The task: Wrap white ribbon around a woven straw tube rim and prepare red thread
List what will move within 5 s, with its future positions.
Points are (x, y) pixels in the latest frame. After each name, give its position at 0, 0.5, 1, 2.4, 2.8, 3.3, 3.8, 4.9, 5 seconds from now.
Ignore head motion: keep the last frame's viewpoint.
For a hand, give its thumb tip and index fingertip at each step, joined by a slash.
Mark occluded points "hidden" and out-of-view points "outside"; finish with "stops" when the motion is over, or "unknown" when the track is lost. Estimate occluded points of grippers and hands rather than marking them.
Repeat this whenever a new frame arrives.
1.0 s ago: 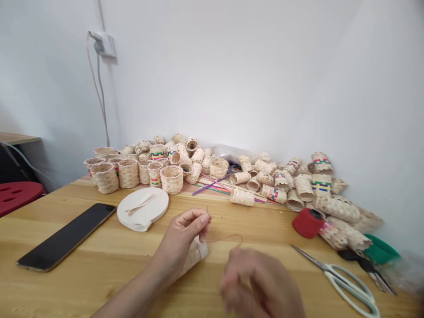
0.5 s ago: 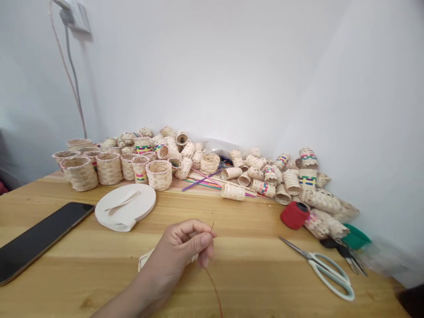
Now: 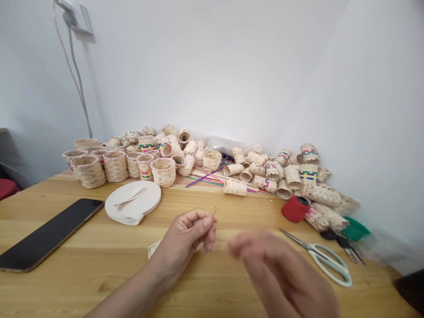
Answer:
length of red thread: (214, 216) (215, 217) (210, 216) (217, 198) (219, 205) (222, 206) (219, 203) stops
left hand: (215, 218)/(214, 227) (214, 218)/(214, 229) (210, 215)/(210, 224) (219, 152)/(219, 167) (219, 155)/(218, 170) (220, 155)/(215, 172) (218, 153)/(215, 172) (218, 154)/(218, 170) (219, 154)/(218, 171)
right hand: (239, 257)/(229, 284) (226, 217)/(221, 220) (220, 211)/(217, 217) (229, 148)/(224, 154) (233, 150)/(226, 158) (231, 151)/(224, 159) stops

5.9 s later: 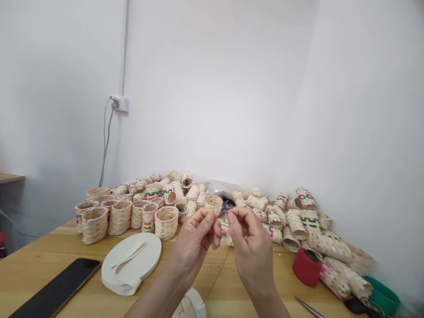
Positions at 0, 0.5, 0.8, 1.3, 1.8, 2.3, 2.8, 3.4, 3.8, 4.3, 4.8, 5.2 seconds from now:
white-handled scissors: (313, 310) (313, 310) (313, 310) (313, 310) (313, 310) outside hidden outside outside outside outside outside
length of red thread: (224, 261) (227, 260) (227, 262) (239, 265) outside (255, 305) (261, 302) (267, 311) (271, 311) (273, 316) (267, 315) (267, 314)
left hand: (216, 212)/(215, 226) (220, 215)/(223, 228) (221, 216)/(224, 231) (242, 238)/(243, 246) (266, 272)/(263, 280) (246, 245)/(245, 254) (249, 246)/(247, 255) (264, 266)/(261, 278) (269, 273)/(267, 287) (269, 275)/(266, 288) (262, 269)/(258, 282) (261, 268)/(260, 281)
right hand: (230, 214)/(227, 218) (231, 215)/(226, 217) (228, 215)/(224, 221) (250, 218)/(245, 219) (325, 297)/(315, 291) outside/(317, 314) outside outside outside outside outside outside

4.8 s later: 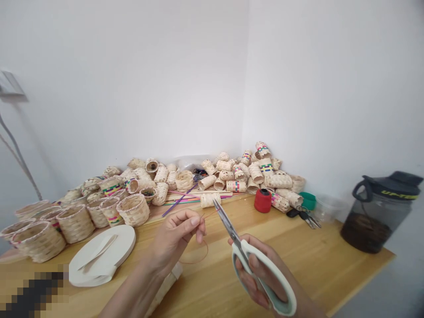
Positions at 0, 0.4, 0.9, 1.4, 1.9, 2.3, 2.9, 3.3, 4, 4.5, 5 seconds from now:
white-handled scissors: (246, 255) (247, 254) (238, 265) (241, 267) (244, 261) (251, 230) (238, 228) (247, 230) (240, 222) (240, 229) (232, 229)
length of red thread: (207, 249) (207, 248) (208, 234) (212, 233) (213, 244) (213, 250) (220, 243) (216, 248) (211, 255) (212, 223) (217, 259)
left hand: (203, 218)/(202, 229) (203, 217)/(204, 227) (206, 226)/(207, 231) (210, 230)/(212, 240) (209, 232)/(211, 243) (213, 227)/(212, 238) (222, 236)/(224, 246) (212, 228)/(213, 233) (214, 224)/(217, 221) (210, 220)/(214, 209) (226, 234)/(226, 232)
right hand: (245, 254)/(240, 261) (245, 254)/(242, 258) (235, 268)/(234, 269) (249, 276)/(239, 278) (252, 267)/(240, 268) (236, 240)/(238, 213) (223, 233)/(230, 214) (235, 232)/(235, 213) (231, 224)/(230, 202) (231, 230)/(228, 208) (225, 232)/(223, 206)

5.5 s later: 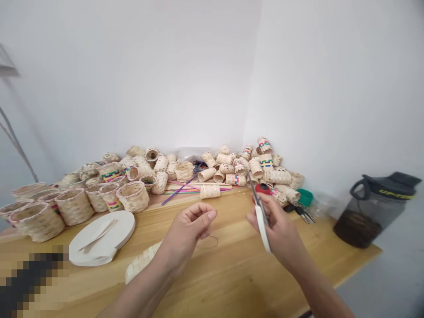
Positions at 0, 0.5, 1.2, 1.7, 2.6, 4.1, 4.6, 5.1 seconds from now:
white-handled scissors: (259, 213) (243, 239) (244, 243) (249, 236) (284, 227) stops
length of red thread: (216, 240) (221, 237) (221, 238) (223, 237) (203, 224) (204, 261) (196, 251) (189, 244)
left hand: (218, 211)/(214, 217) (222, 216)/(220, 220) (228, 222)/(227, 226) (227, 221)/(223, 227) (203, 201)/(203, 192) (175, 215)/(181, 210) (157, 300)/(166, 308) (168, 278)/(165, 286)
right hand: (246, 215)/(249, 198) (236, 248)/(235, 220) (238, 249)/(234, 222) (247, 234)/(244, 215) (202, 225)/(205, 195) outside unknown

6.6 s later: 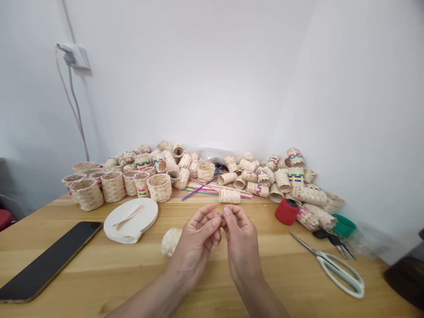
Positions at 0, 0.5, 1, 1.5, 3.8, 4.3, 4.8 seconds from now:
length of red thread: (222, 228) (224, 209) (212, 213) (219, 214) hidden hidden hidden
woven straw tube with white ribbon rim: (174, 242) (174, 242) (174, 242) (174, 242) (174, 242) (181, 239) (191, 236)
sewing needle: hidden (211, 174) (212, 177) (213, 180) hidden (168, 166) (181, 165)
left hand: (222, 219)/(217, 210) (208, 173)/(207, 181) (215, 179)/(213, 180) (214, 180)/(211, 189) unknown
right hand: (223, 208)/(221, 215) (226, 179)/(224, 186) (216, 177)/(215, 188) (217, 186)/(212, 182) unknown

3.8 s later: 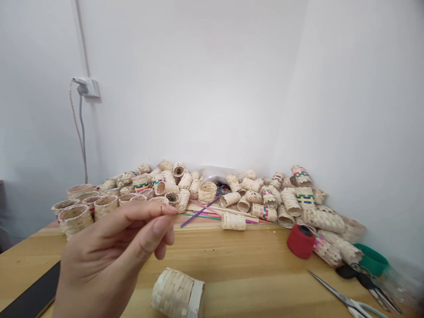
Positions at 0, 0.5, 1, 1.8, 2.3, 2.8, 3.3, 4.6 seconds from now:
length of red thread: hidden hidden hidden (237, 269) (230, 267) (233, 271) (234, 272) (236, 287)
woven straw tube with white ribbon rim: (178, 294) (181, 298) (186, 304) stops
sewing needle: hidden (160, 208) (177, 201) (214, 216) (215, 217) (216, 216) (219, 220) (221, 222)

